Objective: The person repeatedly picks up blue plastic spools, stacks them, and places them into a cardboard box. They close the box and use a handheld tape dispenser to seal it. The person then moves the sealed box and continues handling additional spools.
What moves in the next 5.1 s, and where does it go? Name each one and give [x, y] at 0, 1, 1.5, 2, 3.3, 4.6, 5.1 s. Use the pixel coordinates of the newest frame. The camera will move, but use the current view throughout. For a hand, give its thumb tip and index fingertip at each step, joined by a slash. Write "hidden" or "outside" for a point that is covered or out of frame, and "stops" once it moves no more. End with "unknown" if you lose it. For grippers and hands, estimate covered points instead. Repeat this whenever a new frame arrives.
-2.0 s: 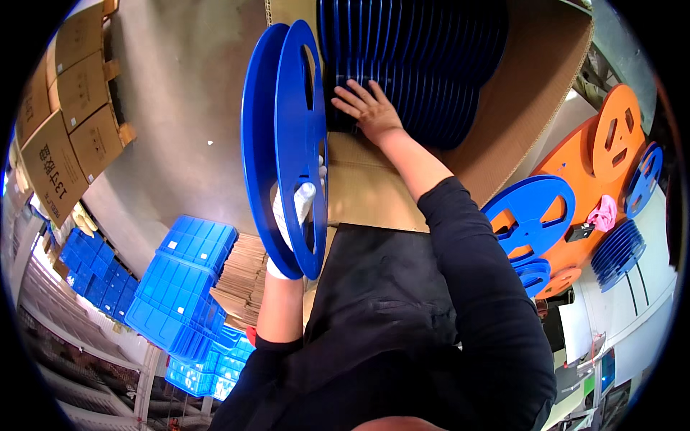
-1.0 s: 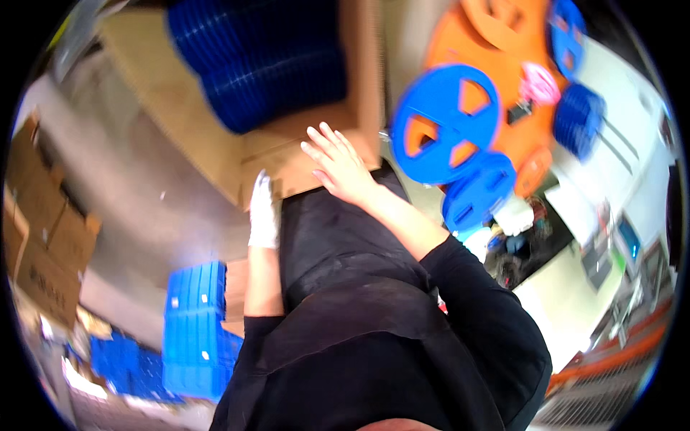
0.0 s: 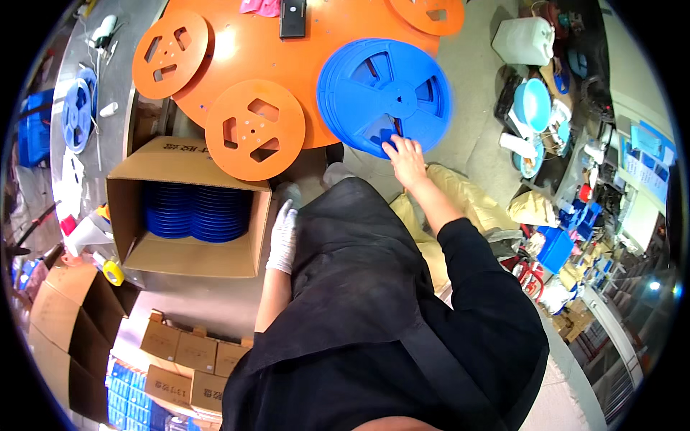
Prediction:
stack of blue spool discs: [377, 95] [415, 306] [452, 349] [433, 304] [428, 283] hidden hidden
tan paper sack: [423, 237] [423, 237] [441, 297] [427, 280] [395, 274] [442, 200] [442, 200]
left hand: [291, 212]/[290, 201] [309, 230]/[313, 221] [436, 281]/[433, 261] [403, 278]/[405, 264] [398, 295]/[406, 282] [239, 273]/[237, 267] [274, 281]/[272, 276]
right hand: [393, 157]/[384, 143] [408, 307]/[407, 300] [427, 361]/[436, 359] [432, 306]/[437, 302] [443, 302]/[445, 301] [368, 247]/[372, 233] [303, 118]/[308, 100]

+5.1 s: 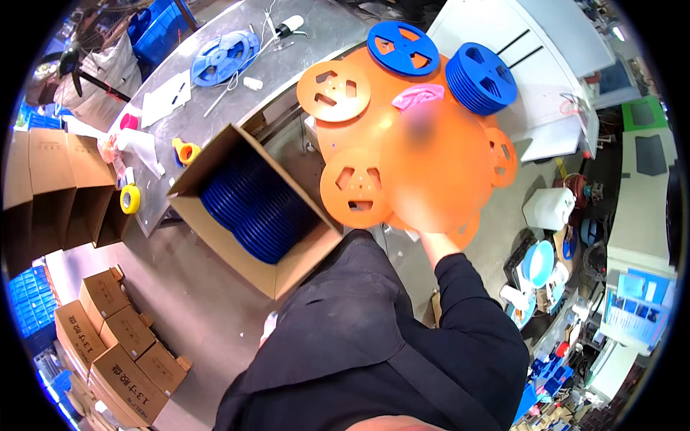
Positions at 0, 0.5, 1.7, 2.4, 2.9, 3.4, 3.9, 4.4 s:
blue plastic spool: [403, 47] [403, 50] [283, 184] [204, 228] [210, 238] [206, 244] [202, 263] [202, 228]
left hand: [279, 314]/[278, 309] [288, 330]/[288, 329] [234, 272]/[229, 264] [211, 248]/[240, 220] [213, 258]/[243, 230] [208, 267]/[235, 240] [238, 282]/[245, 276] [222, 234]/[221, 231]
right hand: [394, 197]/[401, 188] [421, 86]/[423, 74] [371, 173]/[358, 183] [272, 220]/[275, 186] [301, 198]/[298, 185] [284, 203]/[281, 192] [247, 221]/[234, 208] unknown

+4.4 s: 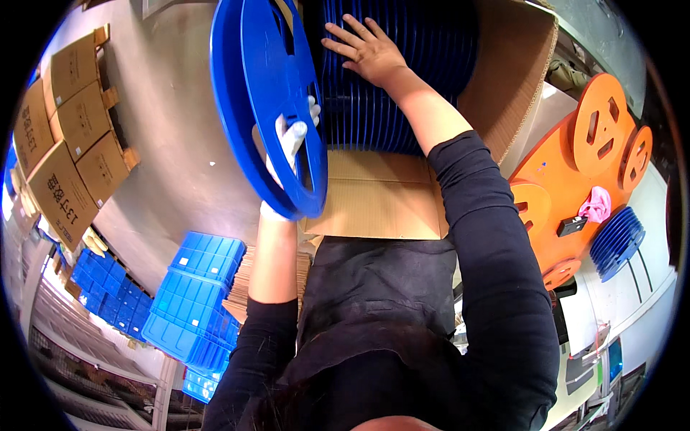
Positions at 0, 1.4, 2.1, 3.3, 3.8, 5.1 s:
cardboard box of spools: [410, 113] [376, 154] [367, 141] stops
left hand: [302, 123]/[295, 96] [289, 171]/[279, 160] [281, 201]/[275, 180] [285, 202]/[279, 186] stops

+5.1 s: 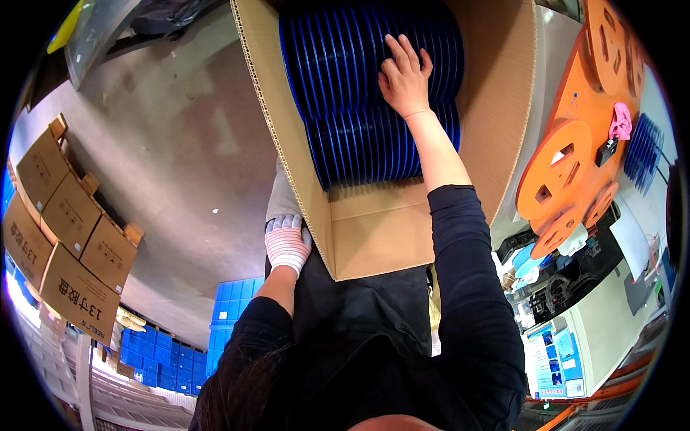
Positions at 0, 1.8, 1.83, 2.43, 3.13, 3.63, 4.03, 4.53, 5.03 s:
blue plastic spool: hidden hidden hidden hidden [370, 56] [375, 55] [479, 134] [461, 190] [479, 201]
left hand: [306, 233]/[297, 220] [305, 231]/[296, 217] [305, 231]/[296, 217] [305, 231]/[297, 217] [301, 230]/[293, 216] [301, 228]/[291, 218] [286, 219]/[283, 202] [322, 83]/[311, 68] [310, 74]/[306, 68]
right hand: [384, 72]/[385, 68] [337, 78]/[339, 75] [335, 78]/[338, 76] [318, 83]/[318, 76] [376, 74]/[383, 67] [385, 83]/[391, 85] [527, 236]/[528, 229] [506, 266]/[505, 259] [512, 282]/[512, 273]

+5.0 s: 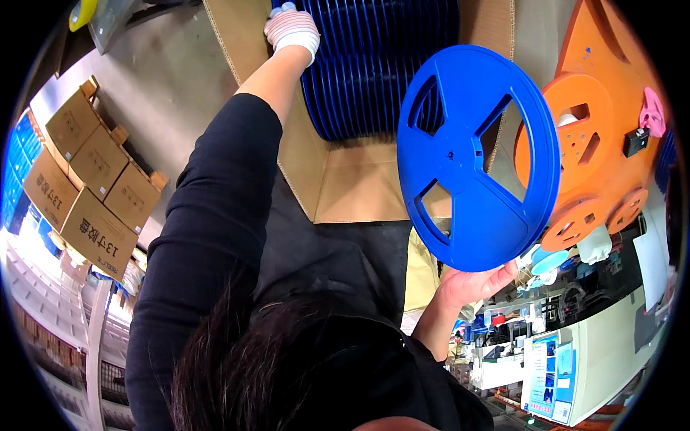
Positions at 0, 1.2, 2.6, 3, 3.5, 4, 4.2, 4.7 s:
blue plastic spool: [471, 156] [508, 188] [365, 44] [358, 18] [326, 36] [285, 32] hidden hidden
blue plastic spool: [282, 22] [287, 37] [247, 50] [253, 48] [256, 62] [172, 148] [171, 165] [445, 114]
left hand: [304, 28]/[301, 22] [300, 55]/[297, 52] [214, 44]/[216, 30] [233, 61]/[231, 52] [224, 77]/[220, 64] [129, 215]/[124, 190] [147, 232]/[154, 216] [435, 199]/[441, 177]
right hand: [500, 259]/[504, 249] [524, 302]/[526, 294] [480, 86]/[475, 77] [465, 12]/[456, 9] [368, 33]/[376, 29] [294, 34]/[305, 30] [329, 58]/[341, 39] [446, 245]/[458, 218]

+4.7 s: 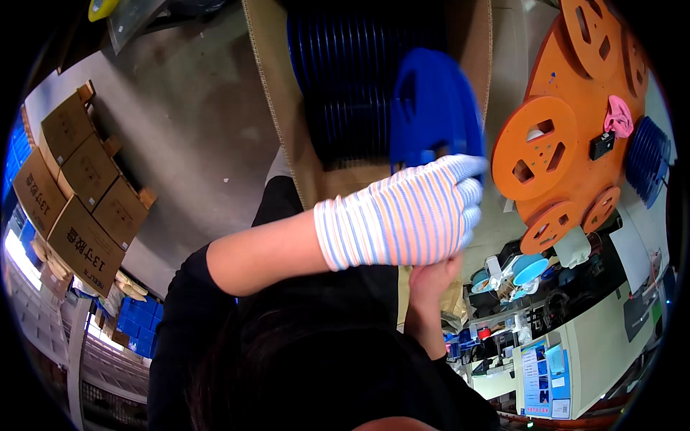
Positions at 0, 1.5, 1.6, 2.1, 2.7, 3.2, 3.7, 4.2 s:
blue plastic spool: [434, 129] [423, 112] [416, 109] [394, 101] [388, 112] [352, 65] hidden hidden
left hand: [434, 192]/[437, 174] [345, 32]/[352, 27] [346, 32]/[354, 27] [340, 32]/[354, 23] [339, 30]/[356, 24] outside outside [291, 62]/[307, 42]
right hand: [443, 237]/[449, 216] [466, 193]/[445, 181] [460, 189]/[438, 176] [419, 177]/[407, 157] [392, 199]/[389, 192] [355, 146]/[385, 120] [363, 231]/[379, 210] [347, 138]/[362, 111]

